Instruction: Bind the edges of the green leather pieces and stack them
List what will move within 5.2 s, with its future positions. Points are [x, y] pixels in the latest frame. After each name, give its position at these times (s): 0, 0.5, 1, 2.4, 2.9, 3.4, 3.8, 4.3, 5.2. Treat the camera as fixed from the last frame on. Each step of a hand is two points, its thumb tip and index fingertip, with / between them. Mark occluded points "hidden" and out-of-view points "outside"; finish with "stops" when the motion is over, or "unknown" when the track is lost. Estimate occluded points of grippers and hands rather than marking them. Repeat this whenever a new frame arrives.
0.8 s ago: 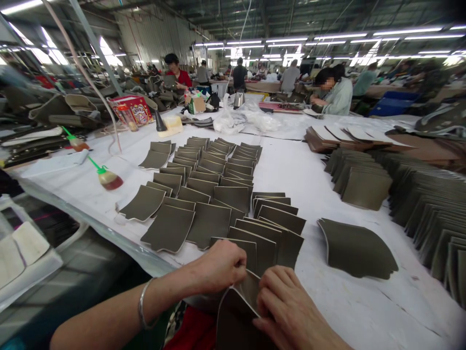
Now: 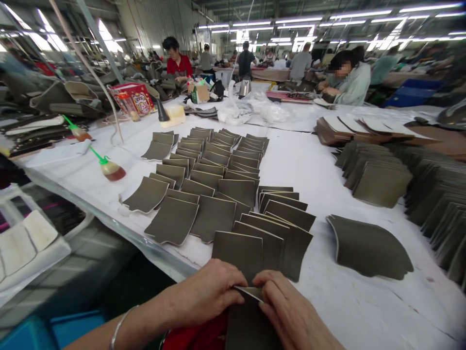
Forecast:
olive green leather piece: [249, 323] [252, 329] [259, 335] [287, 340] [306, 305] [367, 247] stops
olive green leather piece: [238, 255] [238, 255] [238, 255] [238, 255] [238, 255] [237, 270] [249, 283] [256, 303] [247, 320]
left hand: [244, 303]/[248, 304] [246, 302]/[253, 311] [253, 311]/[258, 319] [278, 309]/[270, 320] unknown
right hand: [269, 300]/[257, 300] [268, 299]/[267, 315] [270, 313]/[266, 313] [289, 306]/[292, 326] [311, 326]/[294, 310] [351, 234]/[367, 233] [281, 266]/[277, 254] [273, 287]/[269, 290] [257, 292]/[258, 302]

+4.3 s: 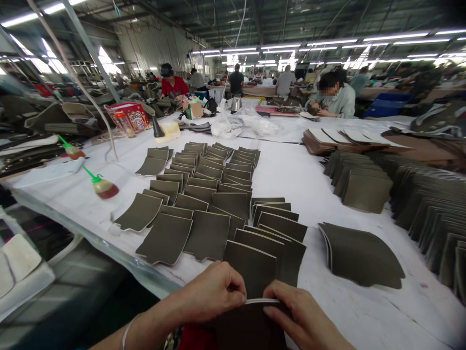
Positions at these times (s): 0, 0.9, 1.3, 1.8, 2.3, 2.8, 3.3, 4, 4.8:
olive green leather piece: [251, 326] [243, 345] [239, 342] [245, 345] outside outside outside outside [438, 299]
olive green leather piece: [251, 269] [251, 269] [251, 269] [251, 269] [251, 269] [251, 269] [251, 269] [251, 269] [249, 281]
left hand: [240, 300]/[247, 311] [241, 311]/[245, 317] [242, 291]/[245, 301] [253, 294]/[252, 317] [240, 325]/[248, 331] [250, 331]/[255, 338] [254, 332]/[251, 349] outside [232, 269]/[225, 248]
right hand: [269, 307]/[265, 309] [253, 313]/[254, 324] [259, 322]/[263, 331] [267, 324]/[267, 336] [264, 320]/[260, 331] [264, 323]/[264, 339] [261, 340]/outside [283, 345]/outside [452, 289]/[446, 283]

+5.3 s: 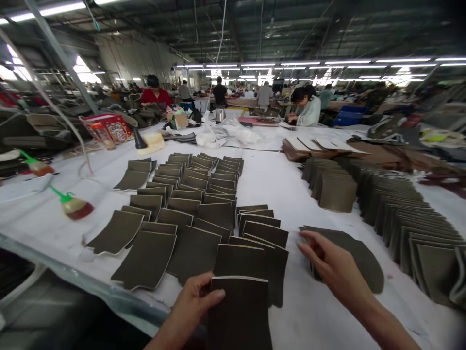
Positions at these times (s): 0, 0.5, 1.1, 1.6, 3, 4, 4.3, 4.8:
olive green leather piece: [239, 314] [241, 346] outside outside outside outside outside outside
left hand: [228, 293]/[228, 293] [235, 313]/[237, 321] [234, 316]/[234, 325] [231, 322]/[238, 331] [244, 320]/[228, 332] [232, 345]/outside [239, 344]/outside [247, 345]/outside
right hand: [296, 246]/[296, 238] [255, 318]/[258, 327] [245, 327]/[241, 325] [243, 329]/[247, 338] outside [254, 335]/outside [255, 341]/outside outside

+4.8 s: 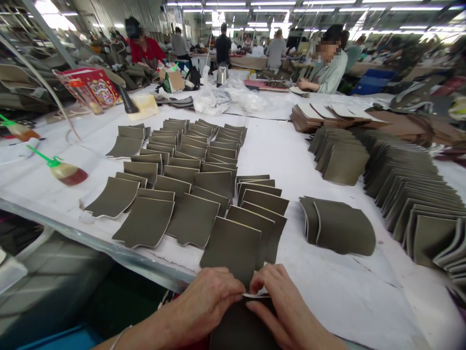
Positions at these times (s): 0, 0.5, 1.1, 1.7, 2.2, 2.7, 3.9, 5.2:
olive green leather piece: [242, 326] [242, 327] [249, 332] [251, 310] hidden hidden [340, 229] [340, 229]
olive green leather piece: [232, 248] [232, 248] [232, 248] [232, 248] [232, 248] [237, 258] [234, 297] [226, 313]
left hand: [242, 293]/[239, 311] [238, 295]/[235, 313] [248, 300]/[247, 316] [248, 302]/[244, 310] unknown
right hand: [255, 298]/[253, 299] [257, 299]/[260, 308] [264, 305]/[263, 314] [257, 304]/[262, 312] unknown

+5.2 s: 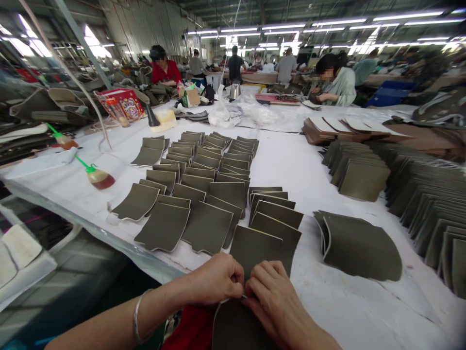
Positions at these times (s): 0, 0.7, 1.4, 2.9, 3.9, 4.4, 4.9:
olive green leather piece: [240, 326] [240, 316] [243, 313] [245, 338] [253, 340] [257, 332] [254, 307]
left hand: [235, 292]/[238, 299] [232, 277]/[232, 284] [238, 296]/[237, 291] [245, 309]/[249, 324] [245, 308]/[242, 324] [260, 321]/[258, 330] [254, 309]/[257, 307]
right hand: [246, 292]/[250, 300] [251, 316]/[262, 319] [255, 279]/[249, 287] [261, 306]/[256, 318] [270, 316]/[284, 336] [268, 326]/[272, 336] [276, 325]/[280, 324]

